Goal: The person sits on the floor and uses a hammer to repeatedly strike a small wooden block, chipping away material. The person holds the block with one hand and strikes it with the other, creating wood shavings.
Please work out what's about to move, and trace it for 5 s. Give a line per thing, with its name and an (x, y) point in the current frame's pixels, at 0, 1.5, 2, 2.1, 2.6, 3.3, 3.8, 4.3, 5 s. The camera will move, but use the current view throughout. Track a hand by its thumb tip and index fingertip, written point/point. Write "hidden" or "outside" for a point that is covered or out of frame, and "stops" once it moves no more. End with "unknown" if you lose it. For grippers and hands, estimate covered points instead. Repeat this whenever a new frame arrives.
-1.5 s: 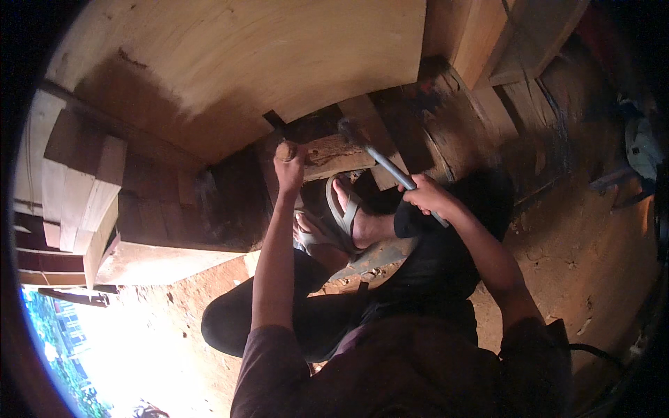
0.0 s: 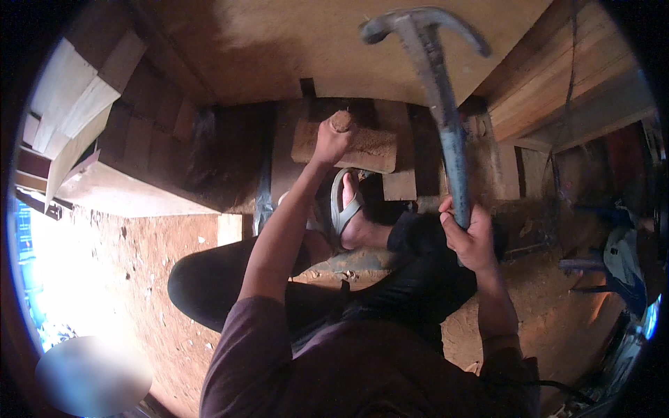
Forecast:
claw hammer with blue handle: (445, 120) (383, 163) (383, 164) (382, 164) (386, 185) (386, 185) (398, 165) (397, 150) (404, 171)
wooden-handled chisel: (341, 124) (332, 134) (317, 133) (318, 134) (319, 132) (328, 127) (325, 128) (340, 127) (346, 130)
left hand: (353, 128)/(349, 128) (347, 135)/(345, 135) (332, 129)/(330, 133) (333, 130)/(330, 133) (336, 134)/(332, 136) (340, 129)/(337, 134) (340, 130)/(336, 132) (354, 129)/(349, 127) (361, 131)/(360, 125)
right hand: (440, 217)/(439, 211) (387, 206)/(392, 193) (384, 204)/(390, 192) (384, 205)/(390, 193) (651, 276)/(652, 146) (391, 205)/(409, 182) (403, 192)/(404, 185) (428, 209)/(425, 196) (431, 220)/(436, 222)

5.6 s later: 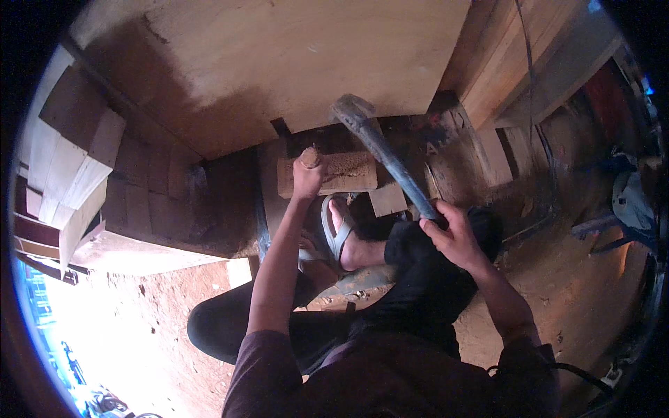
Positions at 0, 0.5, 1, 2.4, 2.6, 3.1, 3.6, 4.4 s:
claw hammer with blue handle: (393, 164) (404, 136) (415, 137) (420, 136) (492, 110) (479, 99) (429, 99) (463, 96)
wooden-handled chisel: (310, 160) (307, 158) (319, 157) (334, 155) (336, 154) (328, 153) stops
left hand: (326, 158)/(321, 162) (324, 158)/(319, 162) (331, 160)/(326, 162) (341, 159)/(335, 158) (342, 158)/(337, 156) (335, 157)/(330, 153) stops
right hand: (424, 219)/(425, 214) (416, 207)/(419, 204) (424, 203)/(422, 200) (429, 190)/(434, 190) (443, 171)/(448, 170) (449, 176)/(457, 179) (436, 175)/(441, 173) (434, 173)/(437, 178)

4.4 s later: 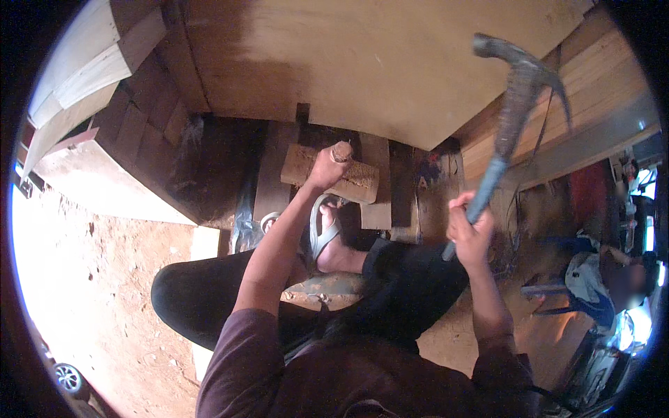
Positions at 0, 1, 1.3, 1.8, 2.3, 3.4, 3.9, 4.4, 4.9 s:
claw hammer with blue handle: (501, 157) (374, 194) (399, 160) (391, 214) (418, 206) (421, 180) (398, 181) (397, 185) (444, 164)
wooden-handled chisel: (341, 154) (317, 156) (318, 152) (329, 153) (326, 157) (323, 162) (332, 162) (337, 160) (338, 160)
left hand: (348, 160)/(345, 157) (335, 161)/(331, 161) (334, 159)/(329, 162) (344, 162)/(337, 157) (297, 193)/(309, 149) (339, 172)/(335, 167) (344, 168)/(341, 166) stops
right hand: (449, 206)/(449, 210) (392, 230)/(397, 227) (409, 215)/(412, 214) (393, 240)/(394, 237) (419, 245)/(420, 239) (428, 234)/(429, 227) (424, 224)/(426, 220) (414, 227)/(419, 228) (428, 215)/(431, 215)

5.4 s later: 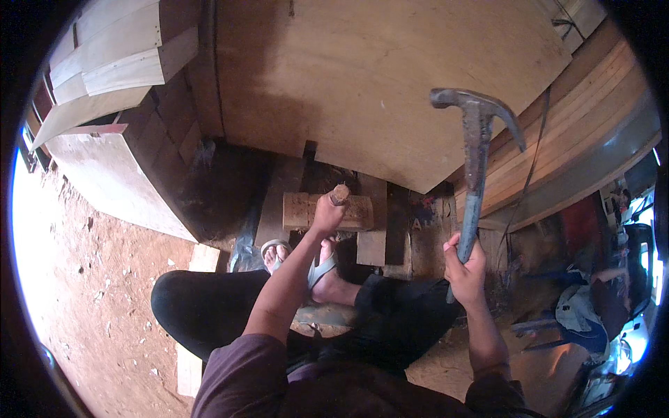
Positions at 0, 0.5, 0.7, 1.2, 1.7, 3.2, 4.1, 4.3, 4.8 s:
claw hammer with blue handle: (474, 188) (428, 199) (499, 184) (462, 194) (391, 227) (378, 239) (375, 246) stops
wooden-handled chisel: (339, 195) (340, 195) (340, 194) (341, 192) (342, 193) (324, 197) (324, 197) (324, 197) hidden
small chipped wooden block: (328, 212) (328, 212) (328, 212) (328, 212) (328, 212) (328, 212) (328, 212) (328, 212) (312, 216)
left hand: (346, 202)/(344, 201) (346, 200)/(344, 198) (347, 202)/(345, 199) (347, 199)/(343, 192) (348, 200)/(344, 195) (364, 179)/(362, 169) (277, 213)/(270, 205) (278, 203)/(270, 194) (289, 196)/(279, 191)
right hand: (446, 247)/(447, 249) (429, 256)/(431, 255) (454, 242)/(458, 243) (445, 244)/(450, 244) (400, 262)/(403, 260) (370, 254)/(378, 248) (387, 234)/(396, 221) (365, 194)/(371, 179) (326, 216)/(328, 205)

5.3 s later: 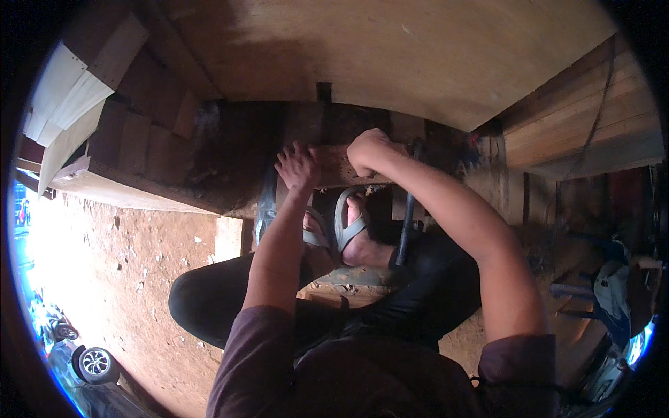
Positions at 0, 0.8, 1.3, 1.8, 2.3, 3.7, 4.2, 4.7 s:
wooden-handled chisel: hidden (390, 177) (374, 204) (381, 209) (378, 201) (390, 206) (373, 205) (360, 219)
small chipped wooden block: (341, 166) (352, 163) stops
left hand: (310, 149)/(296, 143) (309, 148)/(293, 140) (311, 146)/(293, 139) (310, 146)/(295, 141) (310, 146)/(297, 141) (343, 199)/(349, 176) (327, 198)/(330, 185) (316, 193)/(318, 180)
right hand: (371, 173)/(371, 164) (392, 188)/(395, 187) (374, 208)/(370, 217) (383, 224)/(389, 204) (372, 217)/(383, 200) (384, 225)/(397, 207) (368, 219)/(382, 200) (357, 230)/(362, 206)

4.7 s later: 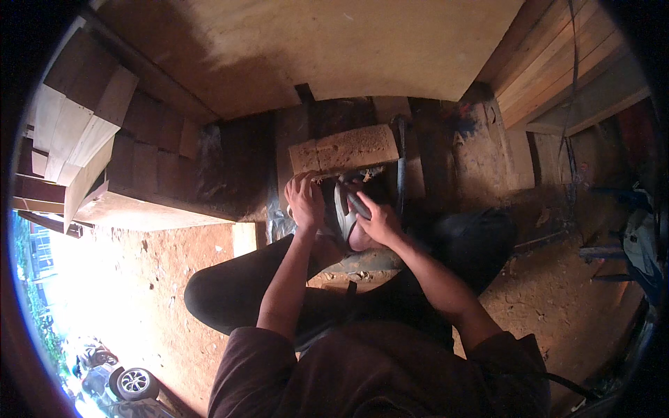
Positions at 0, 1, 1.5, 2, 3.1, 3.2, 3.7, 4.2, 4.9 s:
wooden-handled chisel: (358, 204) (366, 187) (383, 181) (371, 190) (342, 178) (339, 169) (325, 148) (332, 144) (332, 155)
left hand: (313, 186)/(312, 174) (320, 193)/(319, 174) (322, 191)/(319, 174) (360, 196)/(356, 171) (356, 176)/(348, 161) (356, 167)/(351, 157) (344, 140)/(340, 144) (352, 142)/(348, 144) (348, 149)/(345, 152)
right hand: (358, 215)/(359, 192) (365, 205)/(370, 183) (379, 195)/(392, 176) (368, 202)/(376, 182) (505, 294)/(455, 257) (451, 170)/(429, 146) (386, 195)/(409, 175) (383, 197)/(405, 179) (379, 197)/(397, 180)

